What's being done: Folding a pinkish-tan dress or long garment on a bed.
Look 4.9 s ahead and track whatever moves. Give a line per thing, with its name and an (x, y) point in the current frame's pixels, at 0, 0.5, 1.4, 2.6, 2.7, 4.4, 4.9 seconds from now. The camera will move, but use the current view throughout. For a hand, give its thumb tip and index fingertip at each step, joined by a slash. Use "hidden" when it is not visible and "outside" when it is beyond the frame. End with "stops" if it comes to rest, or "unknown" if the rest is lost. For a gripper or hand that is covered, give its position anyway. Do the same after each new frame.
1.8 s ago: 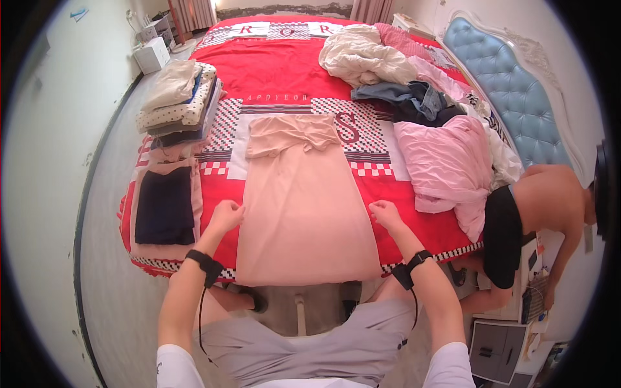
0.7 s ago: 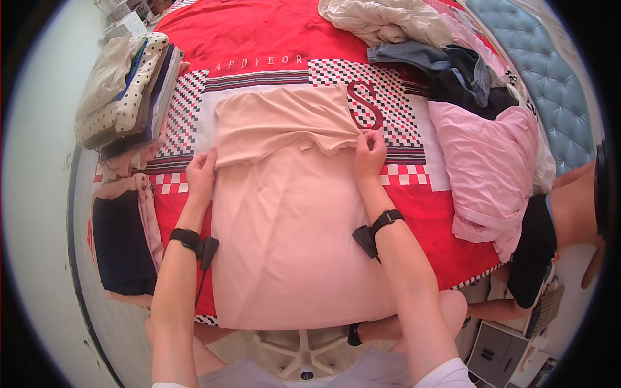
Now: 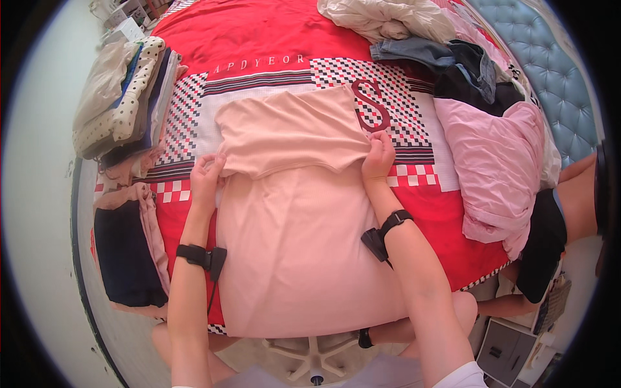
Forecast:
pinkish-tan dress: (299, 209) (301, 204) (305, 199) (312, 199) (307, 196) (299, 216) (299, 216)
left hand: (219, 153)/(224, 157) (230, 129)/(226, 148) (223, 103)/(231, 103) (220, 111)/(226, 115) (221, 111)/(226, 114) (187, 158)/(196, 147) (178, 169)/(188, 164)
right hand: (376, 138)/(371, 142) (357, 121)/(358, 130) (357, 110)/(352, 108) (379, 113)/(370, 106) (391, 117)/(382, 111) outside unknown

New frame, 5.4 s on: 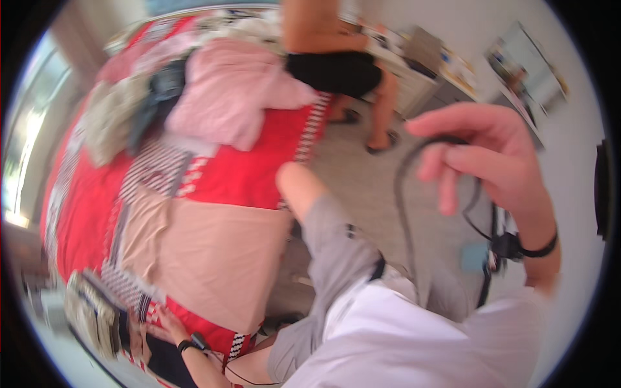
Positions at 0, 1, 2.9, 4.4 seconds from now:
pinkish-tan dress: (204, 257) (204, 257) (195, 236) (187, 243)
left hand: (161, 310)/(159, 303) (180, 304)/(170, 301) (130, 258)/(132, 257) (130, 256)/(132, 260)
right hand: (455, 161)/(417, 134) (224, 231)/(237, 212) (153, 176)/(156, 178) (175, 186)/(179, 186)

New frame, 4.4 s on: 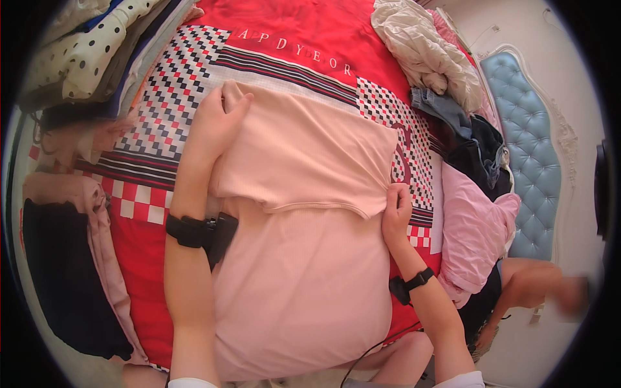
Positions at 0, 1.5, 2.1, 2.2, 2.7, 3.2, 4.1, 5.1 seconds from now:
pinkish-tan dress: (303, 228) (286, 239) (270, 233) (280, 239) (304, 270) stops
left hand: (252, 95)/(234, 95) (197, 89)/(205, 99) (203, 106)/(202, 95) (215, 123)/(212, 107) (296, 283)/(268, 245) (398, 306)/(388, 294) (364, 278)/(375, 283) (434, 299)/(430, 297)
right hand: (391, 189)/(389, 195) (377, 183)/(379, 191) (375, 173)/(374, 185) (378, 173)/(373, 185) (457, 290)/(451, 290) (470, 326)/(474, 326) (471, 323)/(477, 322) (472, 321)/(474, 324)

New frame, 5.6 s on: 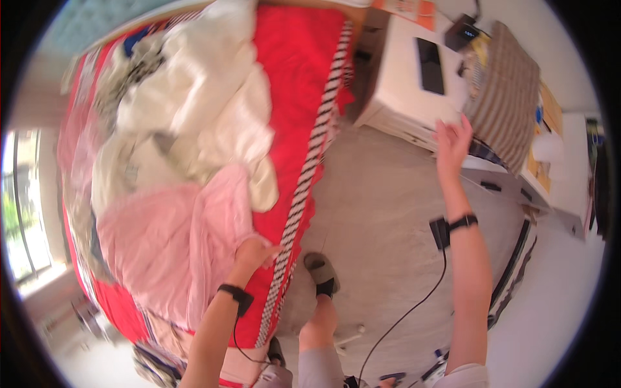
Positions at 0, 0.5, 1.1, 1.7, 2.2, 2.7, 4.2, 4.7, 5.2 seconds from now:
pinkish-tan dress: (194, 351) (194, 351) (194, 351) (194, 351) (194, 351) (194, 351) (194, 351) (202, 340) (197, 347)
left hand: (280, 248)/(269, 260) outside outside outside outside outside unknown
right hand: (432, 128)/(452, 116) (345, 332)/(347, 320) (340, 330)/(336, 326) (319, 326)/(316, 321) (329, 311)/(328, 303) (345, 303)/(348, 294) (151, 373)/(153, 366) (170, 313)/(171, 311) (170, 315)/(169, 314)

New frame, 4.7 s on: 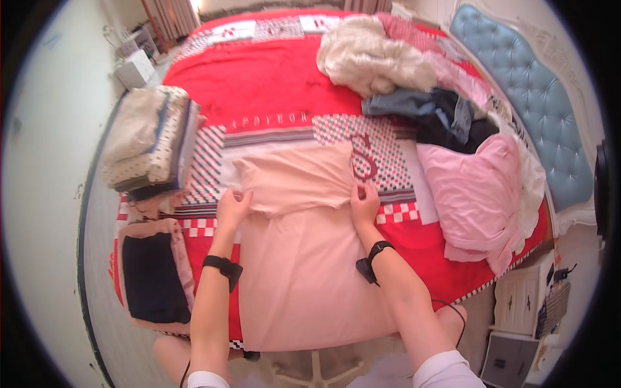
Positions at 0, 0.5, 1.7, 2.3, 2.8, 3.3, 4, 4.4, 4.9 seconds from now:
pinkish-tan dress: (303, 242) (311, 240) (312, 236) (311, 235) (312, 232) (313, 233) stops
left hand: (247, 191)/(238, 197) (358, 175)/(347, 168) (335, 191)/(340, 174) (335, 187)/(338, 179) (343, 184)/(344, 178) (343, 187)/(347, 179) (343, 197)/(339, 187) (348, 196)/(346, 174) (350, 198)/(354, 176)
right hand: (353, 184)/(356, 185) (365, 187)/(363, 184) (364, 192)/(362, 180) (347, 191)/(353, 180) (346, 193)/(351, 182) (346, 195)/(346, 186) (342, 193)/(346, 184) (343, 189)/(347, 182) (347, 191)/(350, 181)

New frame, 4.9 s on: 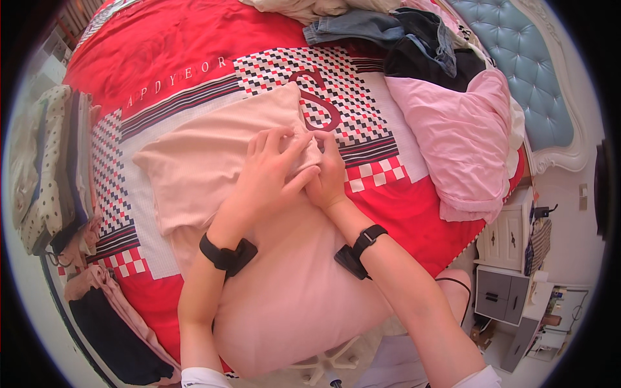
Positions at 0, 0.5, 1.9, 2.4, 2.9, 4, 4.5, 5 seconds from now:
pinkish-tan dress: (272, 231) (261, 227) (269, 248) (269, 248) (269, 248) (272, 260) stops
left hand: (308, 172)/(308, 137) (302, 177)/(278, 140) (263, 329)/(204, 311) unknown
right hand: (301, 161)/(301, 143) (294, 157)/(299, 140) (461, 258)/(447, 287) (463, 250)/(416, 258) (452, 254)/(410, 254) (401, 271)/(414, 285) (401, 276)/(397, 277) (403, 286)/(419, 250)

